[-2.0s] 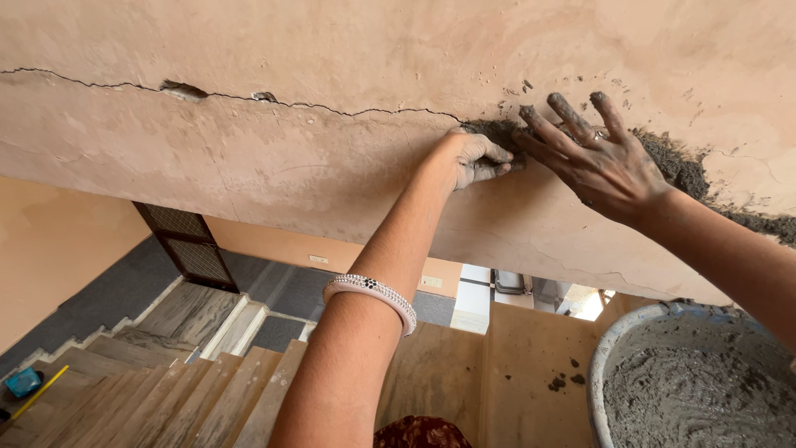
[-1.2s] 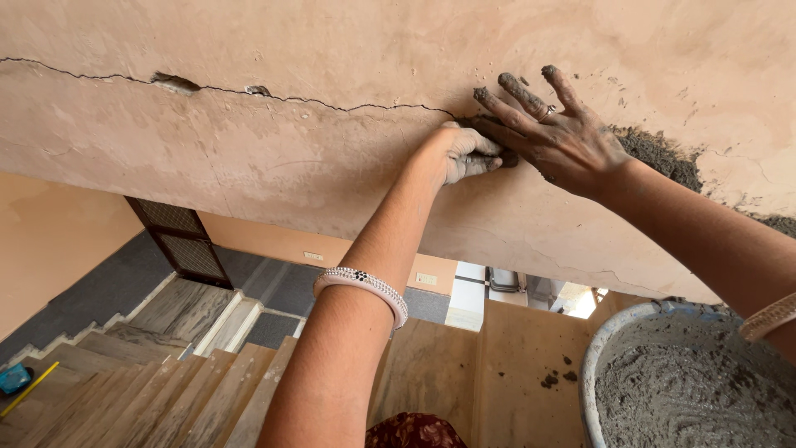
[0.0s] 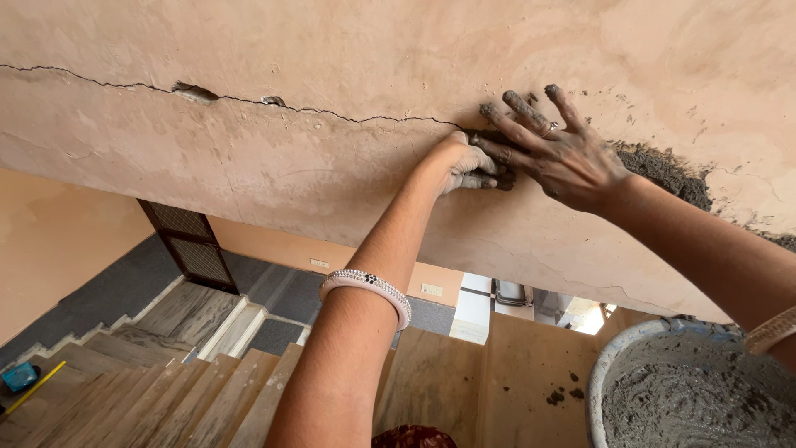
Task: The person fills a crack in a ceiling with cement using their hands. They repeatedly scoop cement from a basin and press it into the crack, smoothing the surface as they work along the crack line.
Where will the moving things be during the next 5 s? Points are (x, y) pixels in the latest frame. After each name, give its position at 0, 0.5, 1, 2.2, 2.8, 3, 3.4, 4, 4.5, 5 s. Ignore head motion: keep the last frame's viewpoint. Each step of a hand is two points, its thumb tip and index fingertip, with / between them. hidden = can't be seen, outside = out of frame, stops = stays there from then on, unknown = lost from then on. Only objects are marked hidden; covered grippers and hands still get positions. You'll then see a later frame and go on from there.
lump of wet grey cement: (495, 159) (498, 154) (487, 157) (488, 155) (488, 158) (492, 161) (485, 149) (494, 142) (493, 136) (488, 135)
left hand: (496, 168)/(508, 147) (500, 170)/(512, 160) (490, 173)/(494, 158) (486, 186)/(497, 176) (487, 189)/(493, 179) (489, 190)/(493, 178) (484, 193)/(479, 184) (485, 174)/(481, 175) (508, 152)/(505, 157) (494, 151)/(478, 152)
right hand: (541, 169)/(478, 141) (521, 154)/(470, 131) (534, 166)/(474, 144) (530, 142)/(475, 120) (526, 154)/(475, 132) (531, 157)/(477, 137) (541, 150)/(481, 134) (527, 204)/(506, 155) (547, 200)/(520, 154) (542, 196)/(523, 145)

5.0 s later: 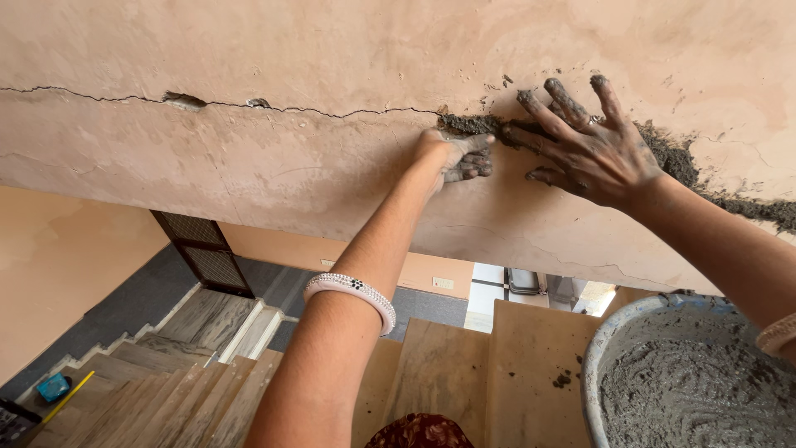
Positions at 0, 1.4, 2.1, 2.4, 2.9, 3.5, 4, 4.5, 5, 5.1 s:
lump of wet grey cement: (470, 124) (497, 143) stops
left hand: (483, 141)/(469, 144) (557, 208)/(543, 192) (689, 388)/(684, 373) (690, 400)/(688, 383) outside/(677, 439) outside/(646, 435) outside/(649, 436) outside outside outside/(694, 438)
right hand: (531, 182)/(508, 132) (605, 210)/(585, 160) (783, 411)/(768, 344) (756, 423)/(736, 360) outside/(771, 437) outside outside outside outside outside

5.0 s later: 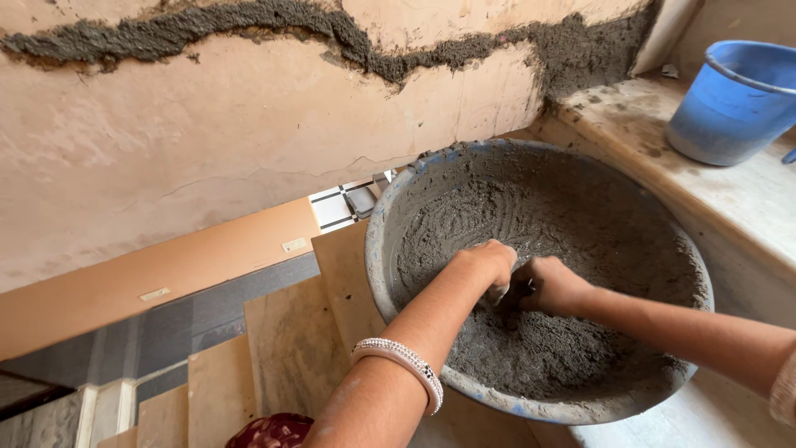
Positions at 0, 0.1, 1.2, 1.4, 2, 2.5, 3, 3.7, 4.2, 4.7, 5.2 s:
lump of wet grey cement: (522, 286) (517, 279) (529, 220) (527, 198) (349, 169) (140, 199) outside outside outside outside outside
left hand: (494, 300)/(500, 273) (491, 290)/(495, 260) (474, 245)/(463, 230) (478, 237)/(470, 214) (309, 185)/(312, 169) (100, 202)/(115, 187) outside outside outside outside outside
right hand: (522, 304)/(516, 293) (516, 294)/(510, 289) (537, 200)/(540, 209) (548, 199)/(548, 194) (373, 174)/(373, 170) (169, 199)/(163, 197) (10, 218)/(21, 216) outside outside outside outside

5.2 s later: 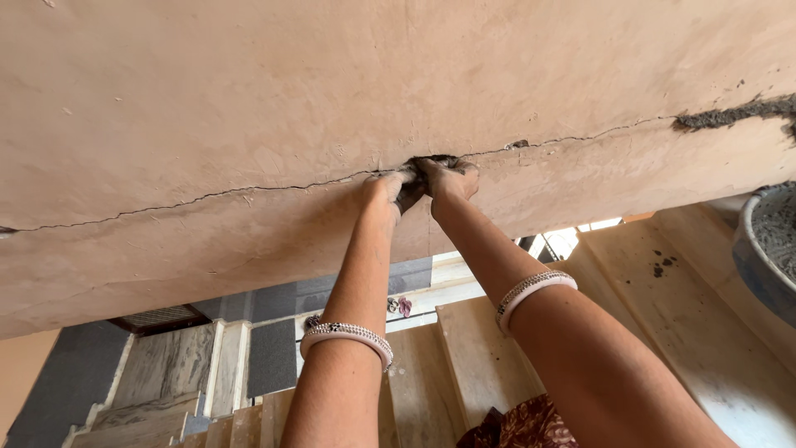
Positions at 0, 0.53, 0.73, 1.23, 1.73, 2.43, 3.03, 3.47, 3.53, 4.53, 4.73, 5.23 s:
lump of wet grey cement: (424, 165) (419, 161) (415, 160) (428, 161) (426, 163) (409, 178) stops
left hand: (411, 172)/(411, 169) (403, 166)/(402, 163) (393, 152)/(400, 152) (391, 155)/(398, 158) (405, 160)/(410, 162) (594, 170)/(587, 173) (745, 238)/(735, 229) (716, 296)/(717, 289) (712, 301)/(713, 294) (675, 272)/(681, 239) (672, 274)/(677, 242) (673, 273)/(678, 252)
right hand: (422, 160)/(442, 165) (449, 162)/(442, 159) (450, 155)/(436, 156) (446, 162)/(442, 156) (432, 162)/(434, 162) (610, 171)/(605, 165) (793, 238)/(790, 231) (732, 319)/(746, 309) (717, 332)/(747, 315) (697, 255)/(723, 230) (681, 261)/(688, 243) (697, 271)/(699, 247)

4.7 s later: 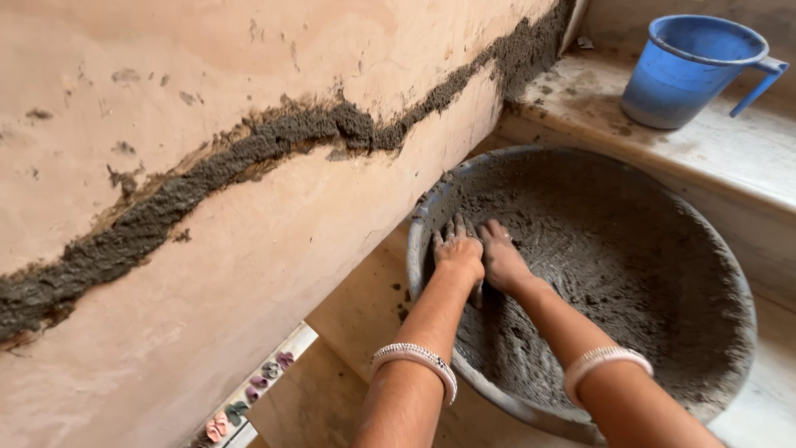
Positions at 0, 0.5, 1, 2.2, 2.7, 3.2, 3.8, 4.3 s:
lump of wet grey cement: hidden hidden (492, 270) (534, 266) (542, 260) (367, 296) outside outside
left hand: (476, 299)/(466, 245) (477, 295)/(474, 257) (474, 273)/(479, 266) (520, 264)/(503, 268) (511, 274)/(489, 251) (367, 337)/(353, 296) outside outside
right hand: (484, 258)/(481, 231) (500, 277)/(490, 242) (476, 286)/(487, 259) (543, 248)/(534, 254) (560, 266)/(552, 256) (401, 280)/(393, 279) outside outside

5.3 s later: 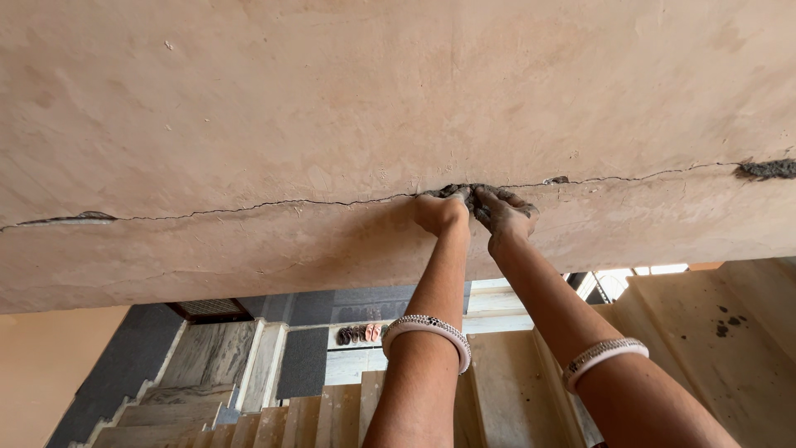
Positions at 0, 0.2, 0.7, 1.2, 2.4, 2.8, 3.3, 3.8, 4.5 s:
right hand: (481, 189)/(489, 191) (479, 189)/(498, 192) (480, 190)/(509, 192) (490, 188)/(509, 197) (483, 188)/(496, 193) (480, 194)/(488, 191) (471, 190)/(483, 195) (476, 183)/(481, 191) (483, 184)/(493, 192)

